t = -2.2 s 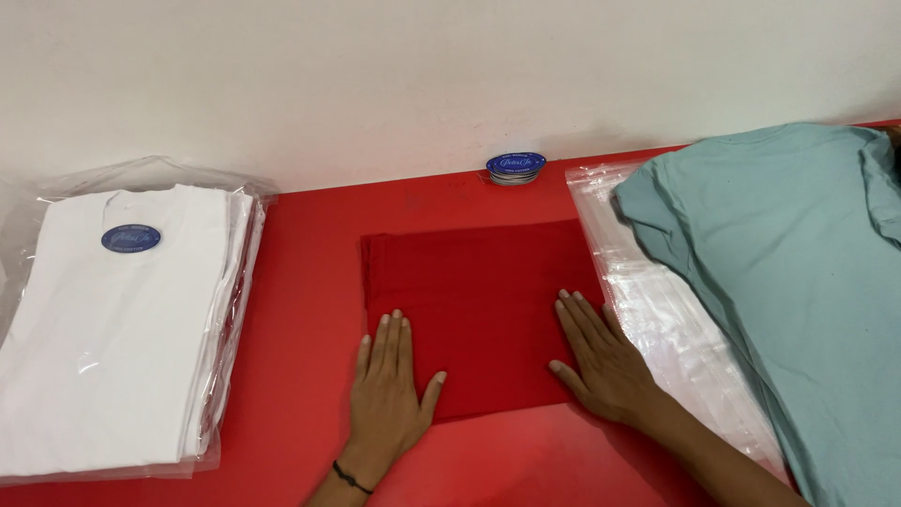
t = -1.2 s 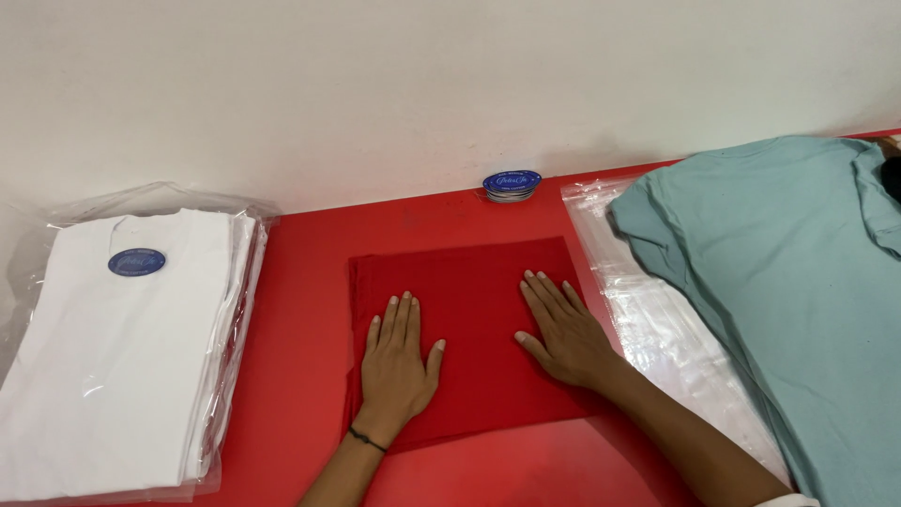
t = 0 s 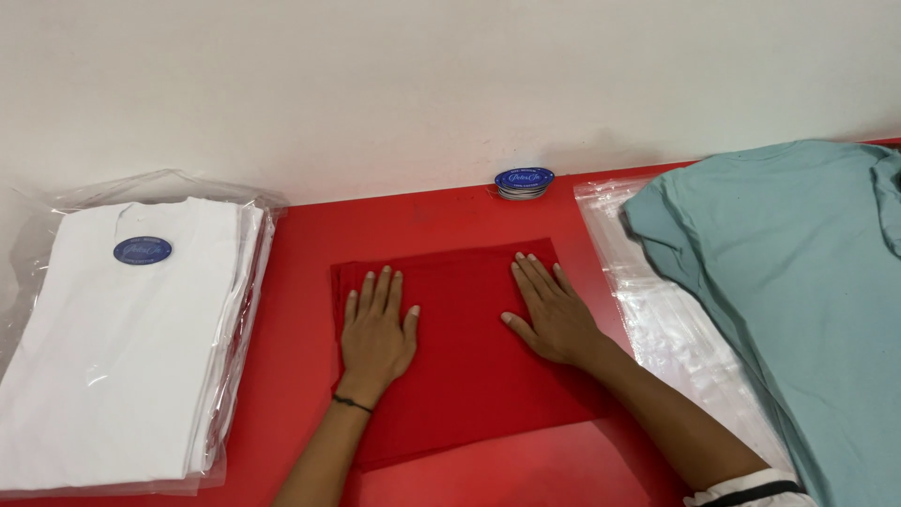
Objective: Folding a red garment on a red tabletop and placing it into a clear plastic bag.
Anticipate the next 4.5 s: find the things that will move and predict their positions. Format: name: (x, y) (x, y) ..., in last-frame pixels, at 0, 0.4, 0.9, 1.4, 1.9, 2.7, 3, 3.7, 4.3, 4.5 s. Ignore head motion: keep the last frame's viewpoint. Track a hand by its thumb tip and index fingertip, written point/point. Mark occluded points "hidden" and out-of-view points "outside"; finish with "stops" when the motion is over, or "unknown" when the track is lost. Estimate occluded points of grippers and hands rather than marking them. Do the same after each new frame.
red t-shirt: (459, 351) (459, 351) (459, 351) (459, 351) (459, 351) (459, 351) (455, 354) (444, 346) (460, 340) (482, 374)
left hand: (415, 307)/(398, 277) (381, 299)/(351, 273) (436, 297)/(421, 263) (387, 309)/(356, 276) (431, 399)/(417, 347) (407, 412)/(405, 364) (440, 469)/(428, 395) (422, 448)/(429, 382) (278, 343)/(285, 307) (332, 303)/(325, 282)
right hand: (503, 313)/(512, 267) (547, 297)/(560, 258) (482, 287)/(491, 246) (533, 301)/(547, 254) (522, 390)/(520, 327) (607, 402)/(586, 397) (604, 391)/(585, 367) (579, 326)/(569, 317) (677, 239)/(671, 241) (670, 228)/(668, 228)

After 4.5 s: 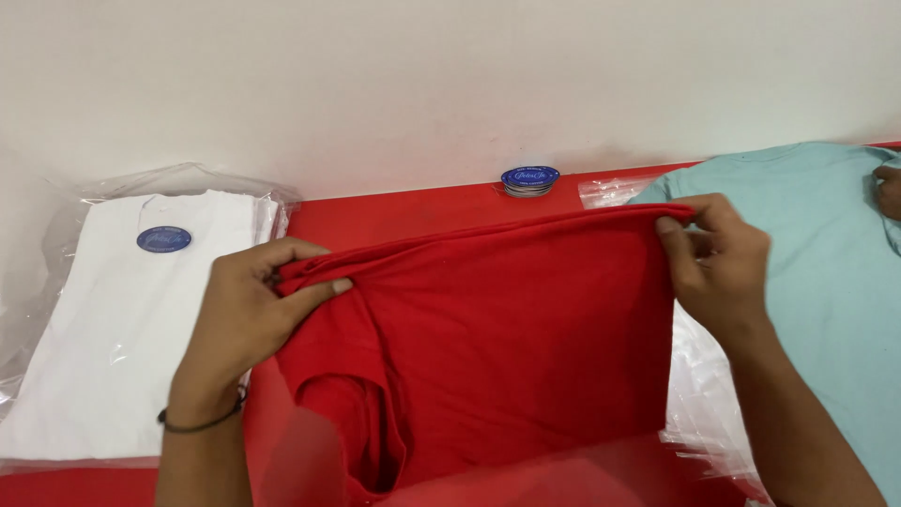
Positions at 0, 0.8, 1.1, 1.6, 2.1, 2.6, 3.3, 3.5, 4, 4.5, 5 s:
red t-shirt: (486, 345) (470, 326) (470, 326) (470, 326) (470, 326) (470, 326) (470, 326) (470, 326) (470, 326) (461, 343) (459, 339)
left hand: (346, 284)/(339, 263) (473, 297)/(452, 262) (407, 279)/(383, 255) (354, 252)/(346, 241) (361, 251)/(355, 233) (451, 339)/(433, 296) (383, 347)/(368, 305) (448, 359)/(445, 315) (458, 389)/(433, 329) (362, 336)/(338, 294) (410, 338)/(397, 292)
right hand: (670, 220)/(669, 220) (496, 286)/(500, 255) (512, 284)/(525, 247) (537, 273)/(549, 237) (538, 272)/(548, 236) (510, 342)/(515, 289) (551, 339)/(564, 288) (491, 372)/(488, 318) (525, 370)/(526, 308) (540, 362)/(533, 333) (518, 377)/(513, 324)

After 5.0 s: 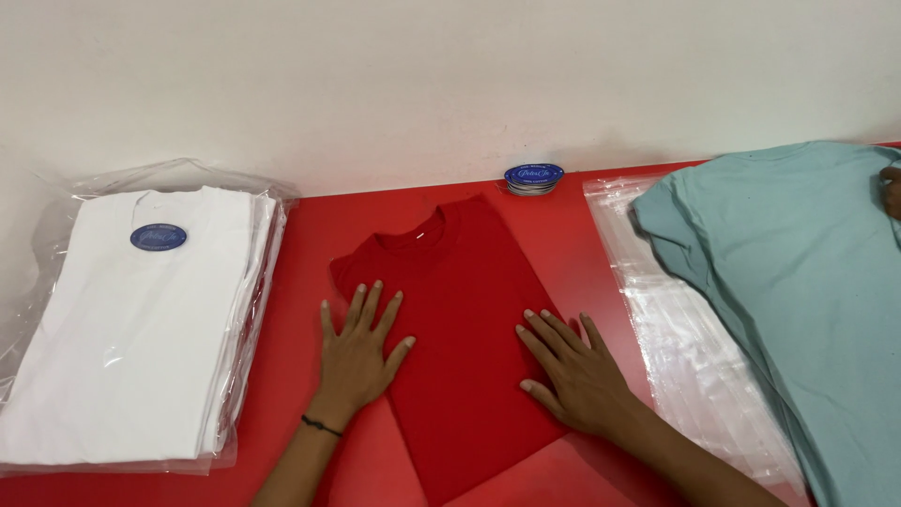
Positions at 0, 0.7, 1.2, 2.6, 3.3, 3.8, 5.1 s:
red t-shirt: (462, 342) (459, 337) (459, 338) (473, 366) (476, 365) (474, 361) (473, 352)
left hand: (411, 340)/(399, 293) (439, 346)/(435, 305) (430, 395)/(411, 341) (363, 294)/(363, 292) (355, 286)/(346, 290) (340, 287)/(338, 292) (421, 339)/(399, 301)
right hand: (522, 381)/(517, 328) (510, 398)/(513, 350) (533, 393)/(533, 333) (532, 249)/(531, 240) (547, 240)/(546, 235) (551, 232)/(550, 228) (490, 330)/(502, 277)

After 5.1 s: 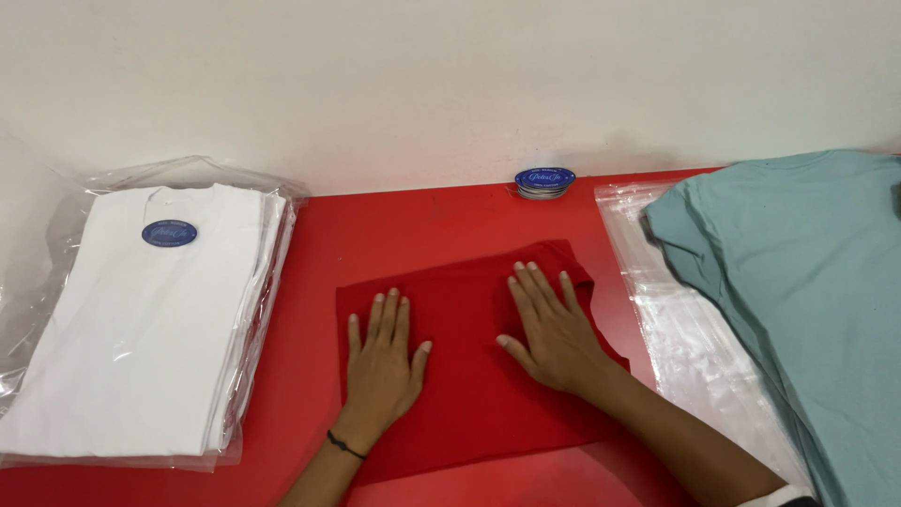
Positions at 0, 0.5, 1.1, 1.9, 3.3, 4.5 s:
red t-shirt: (479, 361) (479, 361) (479, 361) (468, 312) (468, 299) (468, 299)
left hand: (427, 341)/(406, 302) (406, 324)/(384, 291) (497, 407)/(489, 352) (386, 345)/(372, 303) (385, 326)/(366, 291) (386, 326)/(367, 291)
right hand: (497, 333)/(510, 280) (515, 317)/(532, 268) (507, 411)/(504, 349) (541, 340)/(535, 295) (515, 189)/(516, 185) (500, 365)/(501, 361)

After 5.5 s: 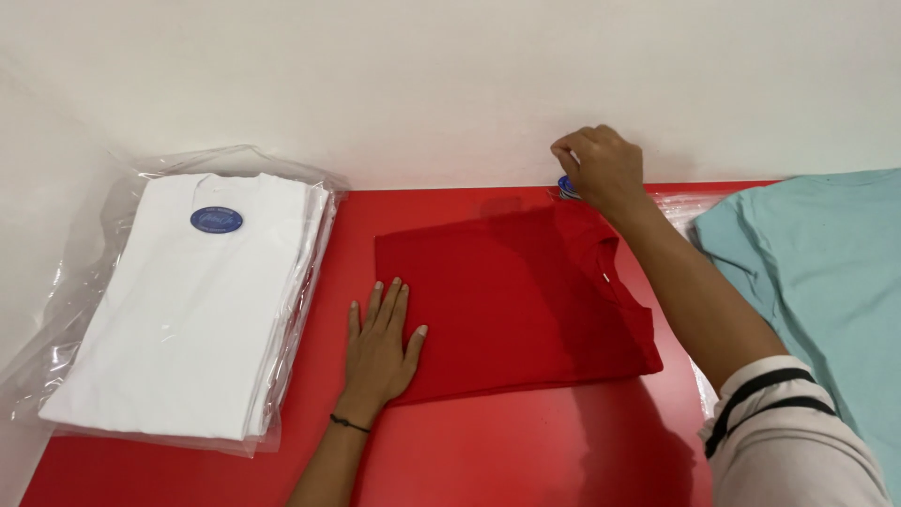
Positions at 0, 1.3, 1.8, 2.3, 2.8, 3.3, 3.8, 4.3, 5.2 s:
red t-shirt: (510, 303) (510, 303) (510, 303) (510, 303) (510, 303) (510, 303) (510, 304) (520, 329) (519, 368)
left hand: (424, 325)/(406, 288) (438, 337)/(404, 288) (438, 337)/(403, 289) (440, 337)/(405, 294) (420, 305)/(406, 312) (414, 255)/(415, 226) (407, 255)/(406, 243) (383, 311)/(394, 292) (377, 386)/(405, 372)
right hand: (560, 149)/(564, 147) (440, 301)/(440, 296) (537, 146)/(540, 145) (525, 200)/(528, 182) (534, 218)/(536, 202) (545, 233)/(548, 212) (580, 239)/(572, 218) (632, 289)/(631, 272) (658, 416)/(641, 398)

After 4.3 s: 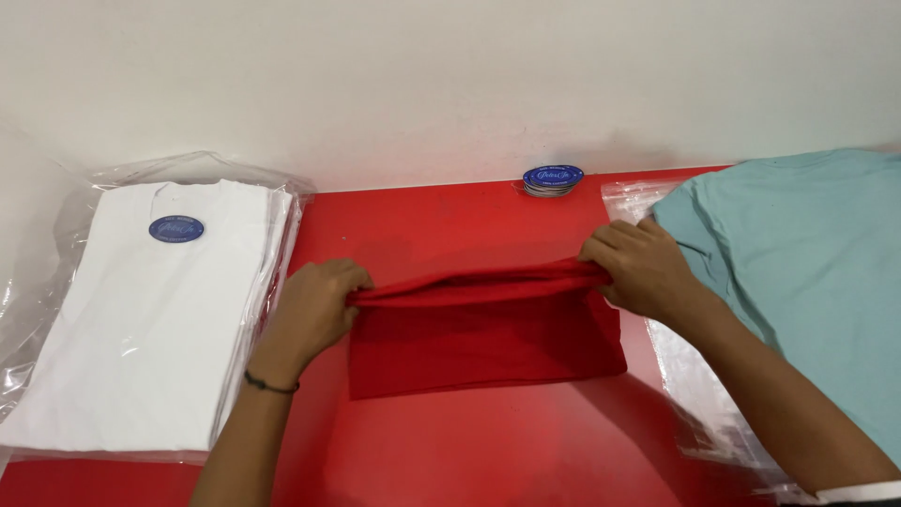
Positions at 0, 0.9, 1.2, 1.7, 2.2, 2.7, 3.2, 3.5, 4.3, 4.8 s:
red t-shirt: (486, 321) (489, 361) (490, 362) (491, 364) (491, 364) (490, 347) (495, 335) stops
left hand: (352, 312)/(362, 293) (350, 387)/(378, 372) (358, 401)/(373, 390) (476, 369)/(492, 322) (449, 386)/(429, 326) (424, 373)/(396, 316) (475, 359)/(452, 294) (475, 361)/(454, 297) (439, 342)/(424, 296) (449, 348)/(442, 298)
right hand: (597, 277)/(593, 260) (625, 399)/(608, 382) (614, 406)/(606, 395) (520, 364)/(514, 322) (543, 387)/(563, 323) (560, 364)/(577, 305) (524, 353)/(540, 287) (526, 366)/(539, 294) (530, 336)/(537, 287) (527, 353)/(537, 292)

